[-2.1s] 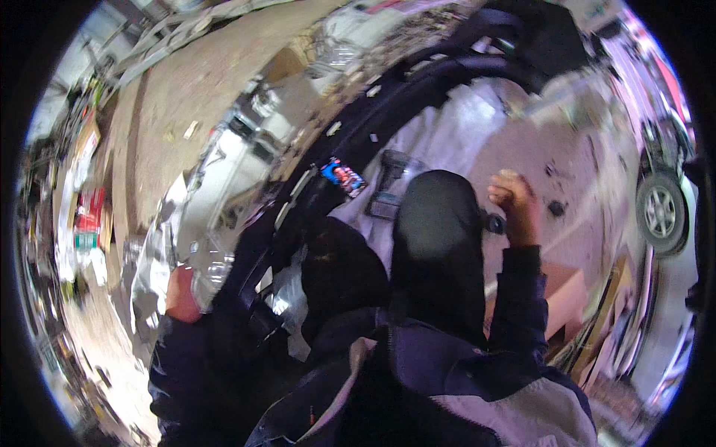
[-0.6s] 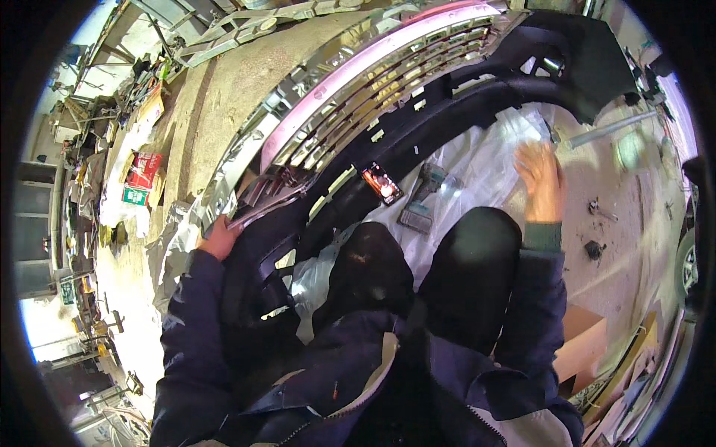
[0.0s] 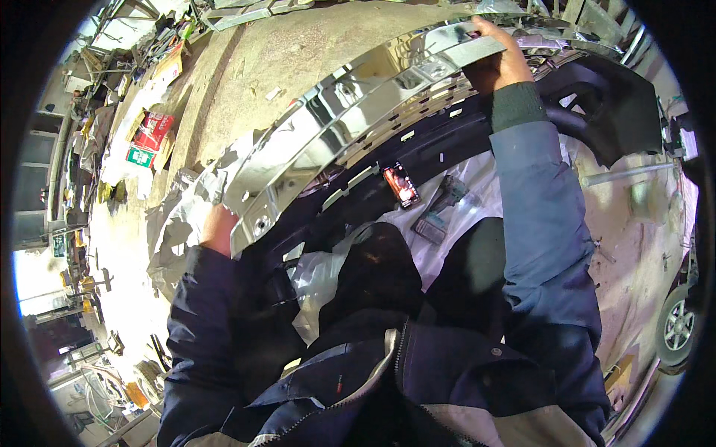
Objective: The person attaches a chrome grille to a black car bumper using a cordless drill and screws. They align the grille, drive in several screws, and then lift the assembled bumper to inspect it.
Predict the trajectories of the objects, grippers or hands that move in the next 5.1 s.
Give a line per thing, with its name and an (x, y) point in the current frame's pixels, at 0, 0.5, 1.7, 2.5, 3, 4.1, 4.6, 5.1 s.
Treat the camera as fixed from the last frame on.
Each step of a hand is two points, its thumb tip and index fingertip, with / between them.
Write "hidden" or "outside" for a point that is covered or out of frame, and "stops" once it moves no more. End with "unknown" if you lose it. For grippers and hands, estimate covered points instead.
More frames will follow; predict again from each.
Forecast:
black car bumper with chrome grille: (380, 123) (395, 84) (397, 98) (377, 103) (424, 78) (423, 84) (430, 85) (416, 87)
left hand: (242, 218)/(237, 208) (221, 169)/(222, 159) (238, 163)/(223, 173) (238, 153)/(219, 159) (227, 166)/(213, 161) (237, 171)/(224, 173) stops
right hand: (478, 20)/(469, 24) (553, 15)/outside (563, 174)/(546, 166) (594, 306)/(594, 279) (561, 299)/(571, 271) (540, 266)/(553, 247) (521, 270)/(529, 252) (521, 242)/(523, 231)

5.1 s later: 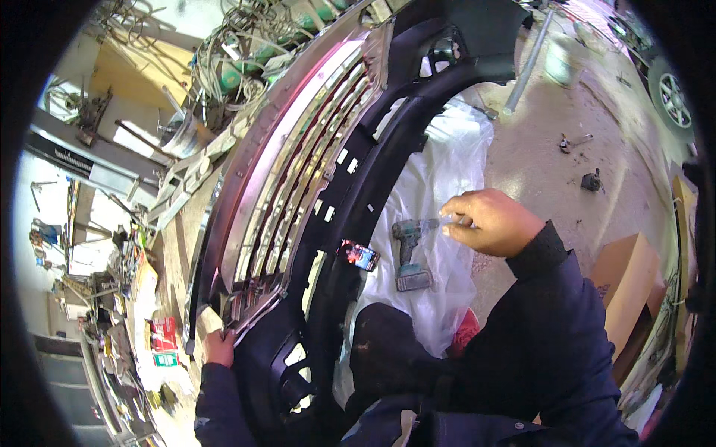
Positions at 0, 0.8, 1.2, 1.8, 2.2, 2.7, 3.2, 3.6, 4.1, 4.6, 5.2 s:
black car bumper with chrome grille: (313, 179) (309, 207) (316, 199) (306, 205) (305, 201) (305, 202) (313, 186) (321, 169) (334, 142) (337, 102) (326, 120)
smartphone with lit screen: (359, 255) (354, 254) (352, 253) (368, 228) (396, 124) (448, 162) (456, 140) (396, 166) (438, 285) (488, 210) (293, 97)
left hand: (232, 331)/(226, 341) (235, 340)/(232, 352) (237, 344)/(234, 354) (241, 340)/(233, 341) (241, 331)/(235, 322) (206, 308)/(205, 288) (219, 274)/(210, 224) (216, 299)/(195, 249) (250, 319)/(220, 247) (282, 304)/(255, 252) (311, 305)/(290, 254)
right hand: (451, 231)/(450, 219) (367, 270)/(367, 240) (365, 270)/(360, 240) (371, 249)/(387, 219) (417, 138)/(413, 105) (451, 195)/(444, 157) (449, 175)/(442, 140) (382, 199)/(403, 162) (406, 317)/(437, 293) (449, 304)/(477, 264) (297, 154)/(328, 143)

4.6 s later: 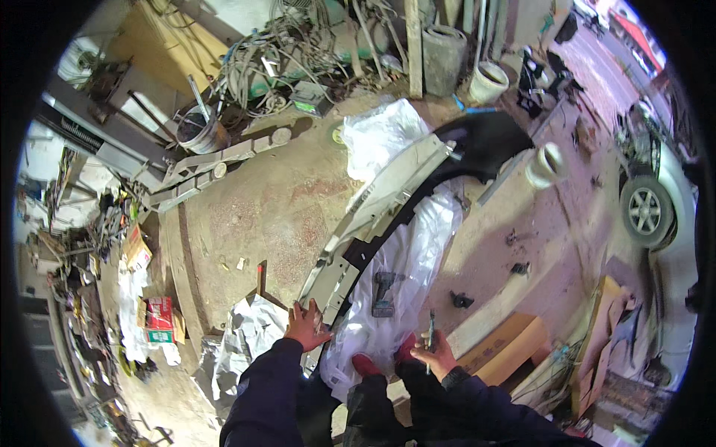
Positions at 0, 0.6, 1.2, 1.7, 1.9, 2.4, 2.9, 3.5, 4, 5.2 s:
black car bumper with chrome grille: (375, 218) (365, 229) (357, 237) (364, 226) (361, 235) (360, 225) (364, 244) (362, 239) (380, 231) (394, 200)
smartphone with lit screen: (432, 332) (390, 283) (346, 242) (354, 245) (354, 249) (359, 249) (375, 269) (371, 267) (366, 268) (345, 270)
left hand: (334, 336)/(310, 301) (343, 334)/(330, 304) (337, 348)/(330, 321) (199, 425)/(199, 424) (221, 415)/(222, 414) (164, 361)/(166, 359) (139, 365)/(144, 365) (135, 382)/(143, 385) (153, 347)/(158, 347) (330, 181)/(324, 191)
right hand: (413, 354)/(424, 339) (372, 296)/(380, 282) (336, 250)/(336, 252) (337, 260)/(347, 261) (343, 257)/(347, 261) (340, 268)/(358, 262) (356, 285)/(378, 271) (353, 282)/(374, 270) (346, 281)/(368, 272) (314, 266)/(342, 275)

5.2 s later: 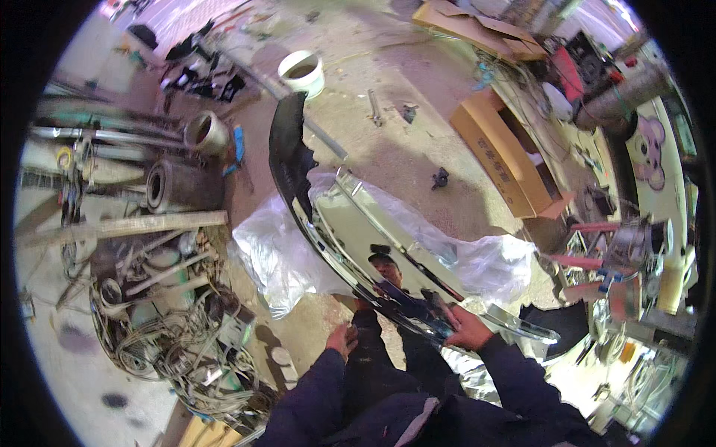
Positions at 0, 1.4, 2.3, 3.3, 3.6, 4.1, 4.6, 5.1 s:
black car bumper with chrome grille: (375, 268) (425, 255) (408, 265) (413, 250) (417, 251) (419, 253) (429, 264) (437, 273)
smartphone with lit screen: (445, 314) (607, 290) (504, 225) (514, 219) (462, 304) (421, 358) (408, 344) (417, 349)
left hand: (344, 320)/(348, 321) (352, 304)/(376, 293) (353, 316)/(359, 316) (370, 308)/(358, 311) (343, 282)/(341, 288) (346, 198)/(337, 207) (346, 198)/(342, 202) (350, 244)/(343, 254)
right hand: (445, 342)/(448, 315) (597, 332)/(589, 301) (509, 239)/(499, 233) (501, 236)/(507, 224) (441, 325)/(455, 311) (402, 370)/(418, 352) (393, 356)/(408, 344) (403, 359)/(411, 356)

